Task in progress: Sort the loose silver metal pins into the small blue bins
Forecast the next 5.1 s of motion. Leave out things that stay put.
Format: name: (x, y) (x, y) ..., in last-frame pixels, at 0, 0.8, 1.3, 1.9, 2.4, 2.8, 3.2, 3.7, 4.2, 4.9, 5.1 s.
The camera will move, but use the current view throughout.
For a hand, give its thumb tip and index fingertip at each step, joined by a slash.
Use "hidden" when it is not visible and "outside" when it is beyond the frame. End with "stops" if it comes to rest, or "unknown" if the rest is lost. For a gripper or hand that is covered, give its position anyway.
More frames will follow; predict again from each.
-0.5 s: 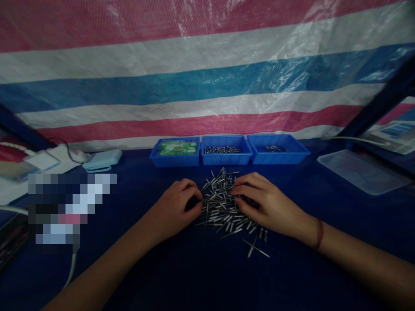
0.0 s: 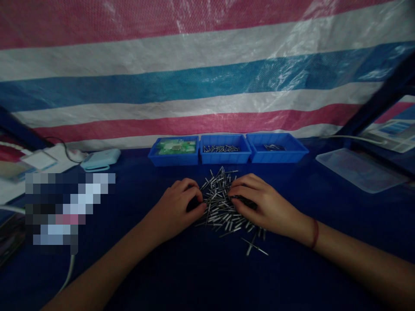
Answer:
left hand: (205, 204)/(202, 204) (225, 212)/(229, 218) (227, 215)/(234, 214) (220, 210)/(223, 210) (219, 212)/(219, 203) (213, 200)/(215, 189) (195, 185)/(201, 183) (202, 191)/(208, 187) (216, 203)/(221, 193) (235, 221)/(240, 228) (234, 220)/(238, 218)
right hand: (234, 200)/(228, 199) (234, 211)/(227, 207) (234, 212)/(227, 211) (233, 211)/(229, 211) (234, 198)/(228, 201) (274, 144)/(273, 143) (258, 166)/(253, 160) (243, 203)/(244, 201) (241, 199)/(236, 201) (235, 210)/(230, 208) (234, 208)/(230, 209)

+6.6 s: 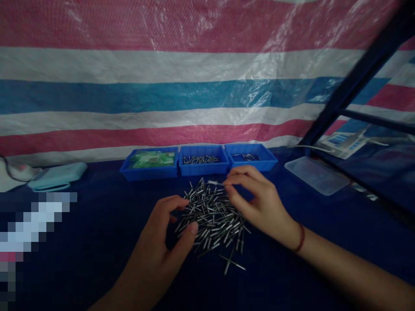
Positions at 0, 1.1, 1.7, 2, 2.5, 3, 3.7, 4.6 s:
silver metal pin: hidden hidden hidden hidden hidden (199, 216) (199, 219) (192, 224)
left hand: (191, 223)/(190, 204) (182, 205)/(186, 196) (193, 211)/(196, 205) (192, 213)/(194, 211) (192, 222)/(196, 221) (196, 223)/(202, 218) (197, 225)/(202, 221) (194, 226)/(194, 220)
right hand: (230, 187)/(224, 188) (220, 181)/(218, 187) (215, 199)/(212, 205) (207, 214)/(201, 212) (189, 234)/(182, 235) (203, 220)/(202, 222) (205, 222)/(202, 220) (199, 225)/(195, 228)

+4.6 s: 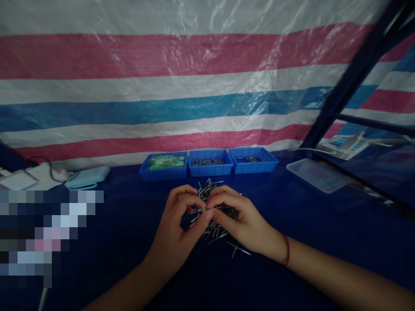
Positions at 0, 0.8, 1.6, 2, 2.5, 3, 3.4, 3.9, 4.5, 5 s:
silver metal pin: hidden hidden hidden (209, 208) (208, 210) (211, 204) (213, 204) (248, 158) hidden hidden
left hand: (206, 211)/(206, 206) (184, 196)/(194, 194) (190, 197)/(192, 199) (204, 211)/(207, 204) (203, 209)/(208, 208) (200, 207)/(206, 204) (202, 207)/(209, 206) (200, 205)/(204, 193) (193, 203)/(191, 204) (188, 201)/(188, 202)
right hand: (210, 210)/(206, 211) (239, 175)/(236, 169) (220, 210)/(213, 198) (213, 214)/(207, 219) (211, 216)/(206, 220) (216, 209)/(212, 209) (221, 209)/(220, 211) (259, 151)/(257, 152) (241, 169)/(239, 171) (224, 194)/(221, 195)

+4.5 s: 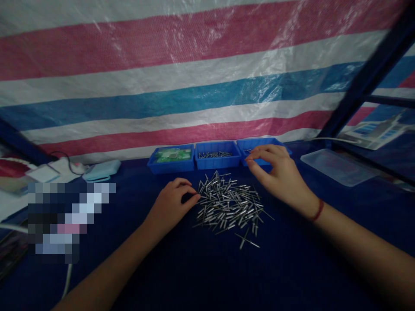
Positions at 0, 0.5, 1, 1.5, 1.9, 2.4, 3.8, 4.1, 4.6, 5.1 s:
left hand: (199, 196)/(197, 196) (194, 193)/(195, 194) (208, 198)/(209, 188) (207, 198)/(212, 196) (207, 198)/(212, 196) (208, 198)/(213, 196) (198, 205)/(198, 205) (202, 199)/(204, 200) (215, 209)/(222, 206) (218, 207)/(220, 206)
right hand: (249, 161)/(246, 163) (231, 186)/(227, 188) (221, 201)/(218, 206) (218, 203)/(216, 210) (219, 200)/(216, 203) (222, 199)/(219, 195) (235, 183)/(229, 175) (224, 198)/(216, 190) (219, 201)/(218, 200) (221, 202)/(217, 201)

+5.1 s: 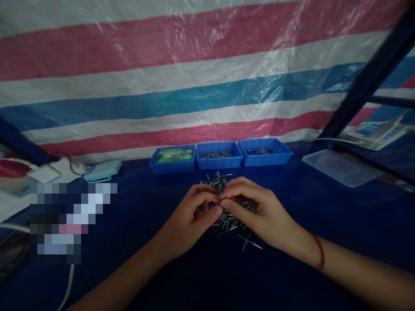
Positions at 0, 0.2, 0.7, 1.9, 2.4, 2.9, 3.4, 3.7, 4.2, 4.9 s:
left hand: (220, 208)/(222, 207) (218, 206)/(218, 203) (214, 205)/(212, 199) (211, 216)/(209, 210) (211, 208)/(211, 209) (212, 200)/(217, 203) (216, 204)/(220, 203) (216, 204)/(225, 207) (217, 205)/(221, 203) (210, 200)/(210, 194)
right hand: (223, 202)/(219, 201) (225, 201)/(219, 200) (223, 200)/(218, 204) (238, 181)/(232, 177) (232, 191)/(228, 191) (217, 212)/(214, 218) (225, 202)/(221, 201) (224, 205)/(221, 203) (227, 203)/(222, 200) (227, 191)/(223, 193)

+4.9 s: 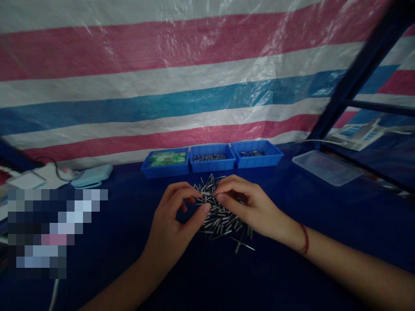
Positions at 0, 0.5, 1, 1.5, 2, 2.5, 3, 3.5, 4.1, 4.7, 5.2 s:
silver metal pin: hidden hidden hidden hidden hidden hidden (209, 202) (213, 206) (205, 208) (219, 183) hidden
left hand: (203, 204)/(203, 197) (201, 203)/(205, 192) (200, 216)/(201, 213) (198, 214)/(199, 214) (198, 212)/(197, 207) (199, 215)/(198, 217) (206, 207)/(207, 213) (212, 211)/(217, 212) (206, 210)/(209, 208) (203, 205)/(206, 198) (190, 206)/(199, 204)
right hand: (220, 194)/(216, 196) (264, 149)/(262, 145) (237, 175)/(233, 168) (228, 191)/(223, 185) (226, 196)/(221, 192) (225, 198)/(219, 193) (216, 206)/(211, 200) (218, 209)/(212, 209) (219, 209)/(214, 209) (234, 183)/(228, 184) (264, 148)/(261, 146)

